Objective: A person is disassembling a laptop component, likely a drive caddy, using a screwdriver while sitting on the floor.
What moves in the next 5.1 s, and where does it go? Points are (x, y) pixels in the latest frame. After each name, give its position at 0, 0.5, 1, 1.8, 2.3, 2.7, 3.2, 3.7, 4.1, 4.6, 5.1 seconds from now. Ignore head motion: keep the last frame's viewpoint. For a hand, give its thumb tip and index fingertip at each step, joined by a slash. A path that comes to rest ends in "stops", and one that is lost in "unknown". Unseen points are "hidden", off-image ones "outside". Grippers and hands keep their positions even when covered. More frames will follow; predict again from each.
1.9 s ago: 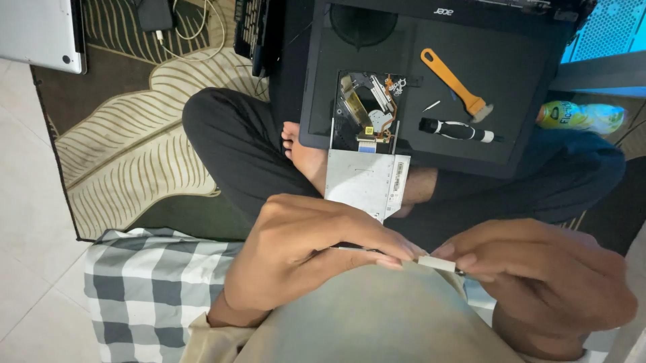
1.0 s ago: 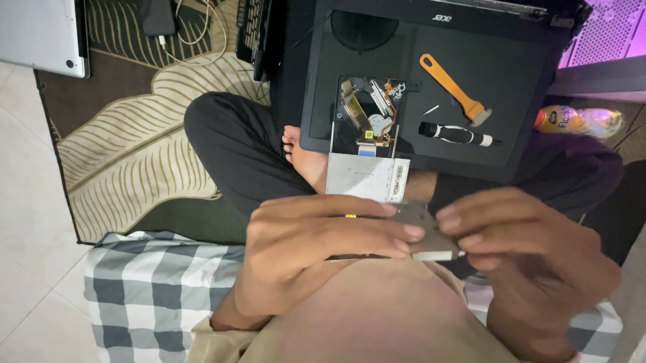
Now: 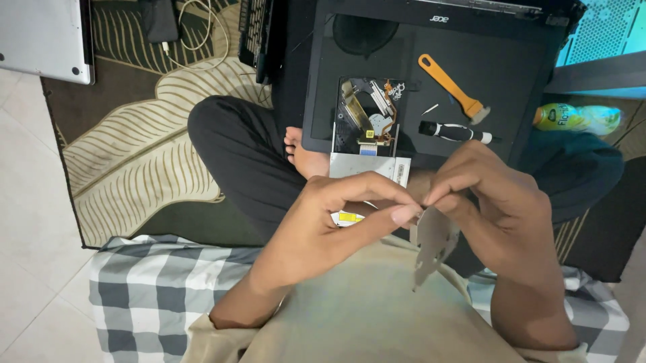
thin perforated metal cover plate: (433, 242) (429, 247) (431, 258) (429, 263) (426, 259) (439, 263) (415, 206) (393, 230) (398, 225) (394, 186) (392, 183)
slim laptop optical drive: (369, 154) (369, 154) (369, 154) (369, 154) (369, 154) (369, 154) (369, 154) (369, 154) (369, 154) (371, 143) (364, 141)
left hand: (405, 213)/(419, 211) (392, 211)/(406, 207) (394, 226)/(403, 220) (402, 229)/(409, 231) (403, 229)/(410, 224) (410, 226)/(426, 221) (374, 194)/(373, 194) (379, 218)/(402, 179) (355, 218)/(385, 171) (376, 152)/(346, 97) (370, 152)/(327, 95)
right hand: (437, 198)/(428, 198) (429, 199)/(419, 203) (424, 210)/(418, 212) (422, 214)/(421, 224) (429, 213)/(427, 227) (436, 207)/(438, 230) (416, 191)/(432, 144) (394, 213)/(381, 216) (402, 211)/(385, 213) (401, 174)/(394, 161) (401, 171)/(394, 154)

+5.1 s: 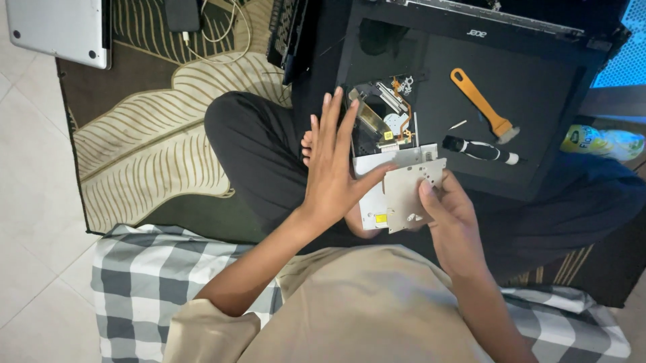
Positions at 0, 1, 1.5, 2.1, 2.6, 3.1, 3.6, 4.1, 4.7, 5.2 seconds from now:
thin perforated metal cover plate: (413, 195) (410, 193) (424, 196) (426, 227) (421, 243) (460, 198) (449, 198) (450, 198) (452, 192) (445, 182)
slim laptop optical drive: (390, 151) (390, 152) (388, 153) (399, 164) (384, 184) (413, 196) (413, 201) (411, 203) (414, 213) (426, 222)
left hand: (393, 162)/(356, 101) (393, 157)/(381, 106) (376, 152)/(346, 85) (347, 139)/(346, 95) (297, 125)/(361, 81) (357, 167)/(425, 101) (379, 201)/(441, 125) (384, 209)/(446, 131) (394, 187)/(443, 170) (391, 171)/(410, 155)
right hand: (424, 184)/(416, 165) (420, 183)/(412, 161) (434, 183)/(425, 166) (441, 219)/(432, 192) (439, 232)/(428, 206) (484, 190)/(491, 163) (476, 184)/(486, 158) (472, 182)/(475, 158) (479, 180)/(488, 156) (474, 170)/(489, 160)

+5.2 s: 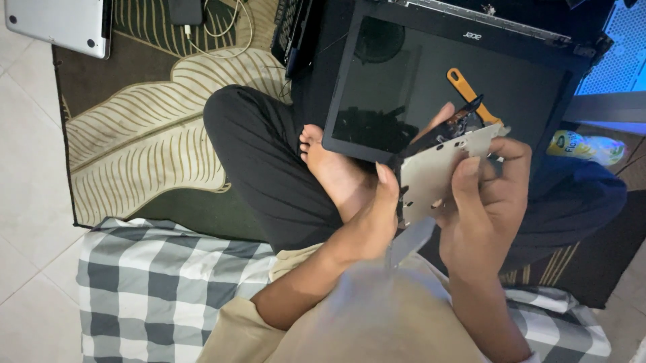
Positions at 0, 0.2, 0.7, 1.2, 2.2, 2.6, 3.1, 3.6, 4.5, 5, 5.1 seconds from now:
thin perforated metal cover plate: (442, 174) (440, 169) (435, 168) (437, 219) (476, 270) hidden hidden hidden hidden hidden hidden
slim laptop optical drive: (421, 218) (417, 217) (420, 209) (437, 206) (466, 254) (460, 259) (455, 245) (442, 249) stops
left hand: (389, 167)/(407, 153) (391, 162)/(415, 138) (410, 173)/(421, 131) (400, 228)/(424, 196) (432, 280)/(470, 246) (440, 290)/(467, 247) (456, 274)/(477, 244) (435, 264)/(477, 250) (441, 271)/(465, 243) (445, 272)/(473, 248) (446, 270)/(473, 246)
right hand: (470, 162)/(483, 155) (465, 161)/(487, 158) (453, 161)/(483, 163) (517, 225)/(530, 178) (535, 244)/(507, 234) (529, 261)/(508, 249) (531, 273)/(544, 256) (484, 261)/(506, 252) (501, 244)/(506, 228) (483, 262)/(510, 252) (489, 258)/(509, 251)

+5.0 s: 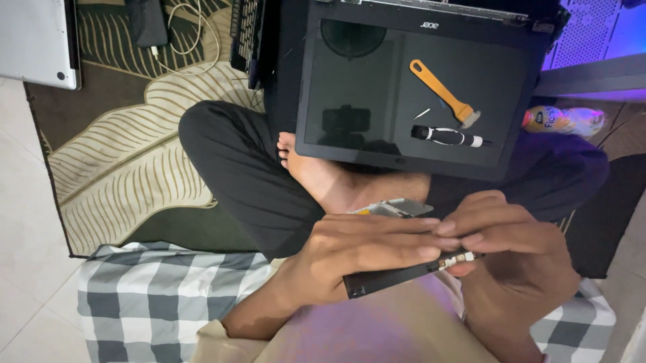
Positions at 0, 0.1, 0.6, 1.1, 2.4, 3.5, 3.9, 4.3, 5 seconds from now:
thin perforated metal cover plate: hidden hidden (356, 183) (361, 158) (367, 149) (396, 166) (394, 171) stops
slim laptop optical drive: (404, 252) (404, 252) (373, 225) (376, 211) (383, 215) (402, 235) (397, 237) (399, 243) (399, 245)
left hand: (406, 274)/(429, 248) (408, 272)/(429, 245) (353, 176)/(352, 156) (356, 139)/(352, 119) (354, 128)/(362, 123) (348, 113)/(394, 109) (322, 114)/(396, 112) (332, 109)/(407, 105) (350, 106)/(408, 104)
right hand: (448, 258)/(473, 245) (452, 254)/(472, 244) (444, 202)/(434, 166) (395, 188)/(391, 190) (419, 174)/(404, 188) (482, 241)/(435, 205) (480, 261)/(439, 219) (486, 280)/(443, 231) (467, 251)/(436, 227)

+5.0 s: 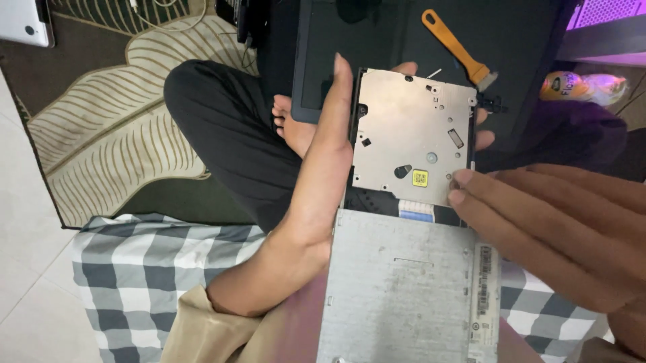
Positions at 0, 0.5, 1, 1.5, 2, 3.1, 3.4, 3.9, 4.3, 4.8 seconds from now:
thin perforated metal cover plate: (415, 134) (410, 122) (413, 100) (406, 95) (425, 96) (423, 97) (426, 99) (440, 101) (447, 99) (483, 116)
slim laptop optical drive: (413, 217) (408, 213) (412, 175) (407, 162) (415, 164) (415, 169) (423, 171) (432, 176) (438, 179) (475, 223)
left hand: (364, 50)/(432, 51) (390, 85)/(407, 43) (398, 81)/(405, 14) (391, 118)/(389, 76) (400, 128)/(404, 80) (393, 132)/(406, 79) (400, 136)/(414, 81) (416, 144)/(432, 78) (417, 151)/(432, 78) (446, 219)/(454, 126)
right hand: (488, 225)/(455, 198) (504, 219)/(473, 187) (432, 151)/(437, 143) (452, 127)/(427, 150) (450, 134)/(439, 146) (447, 141)/(432, 145) (436, 148)/(428, 121) (437, 150)/(429, 108) (448, 155)/(443, 106) (490, 183)/(444, 149)

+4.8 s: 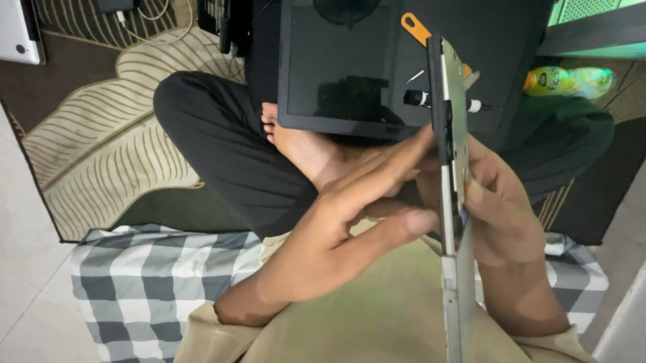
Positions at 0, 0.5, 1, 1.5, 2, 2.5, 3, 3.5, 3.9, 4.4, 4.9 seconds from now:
thin perforated metal cover plate: (456, 121) (464, 130) (443, 105) (432, 113) (431, 110) (430, 109) (432, 106) (438, 112) (433, 110) (432, 104) (436, 102)
slim laptop optical drive: (454, 227) (459, 239) (414, 177) (406, 180) (407, 181) (409, 182) (411, 185) (416, 187) (412, 186) (415, 181) (417, 180)
left hand: (425, 224)/(428, 132) (428, 236)/(433, 145) (399, 173)/(393, 133) (400, 164)/(379, 152) (400, 162)/(384, 146) (403, 163)/(384, 146) (402, 163)/(386, 144) (396, 165)/(388, 152) (391, 161)/(383, 158) (399, 167)/(391, 140) (384, 159)/(394, 129)
right hand: (466, 187)/(424, 153) (472, 198)/(434, 169) (434, 159)/(445, 108) (423, 168)/(437, 118) (430, 164)/(432, 121) (438, 166)/(428, 129) (438, 169)/(433, 131) (447, 173)/(441, 130) (447, 162)/(432, 138) (448, 155)/(434, 125) (450, 160)/(440, 124)

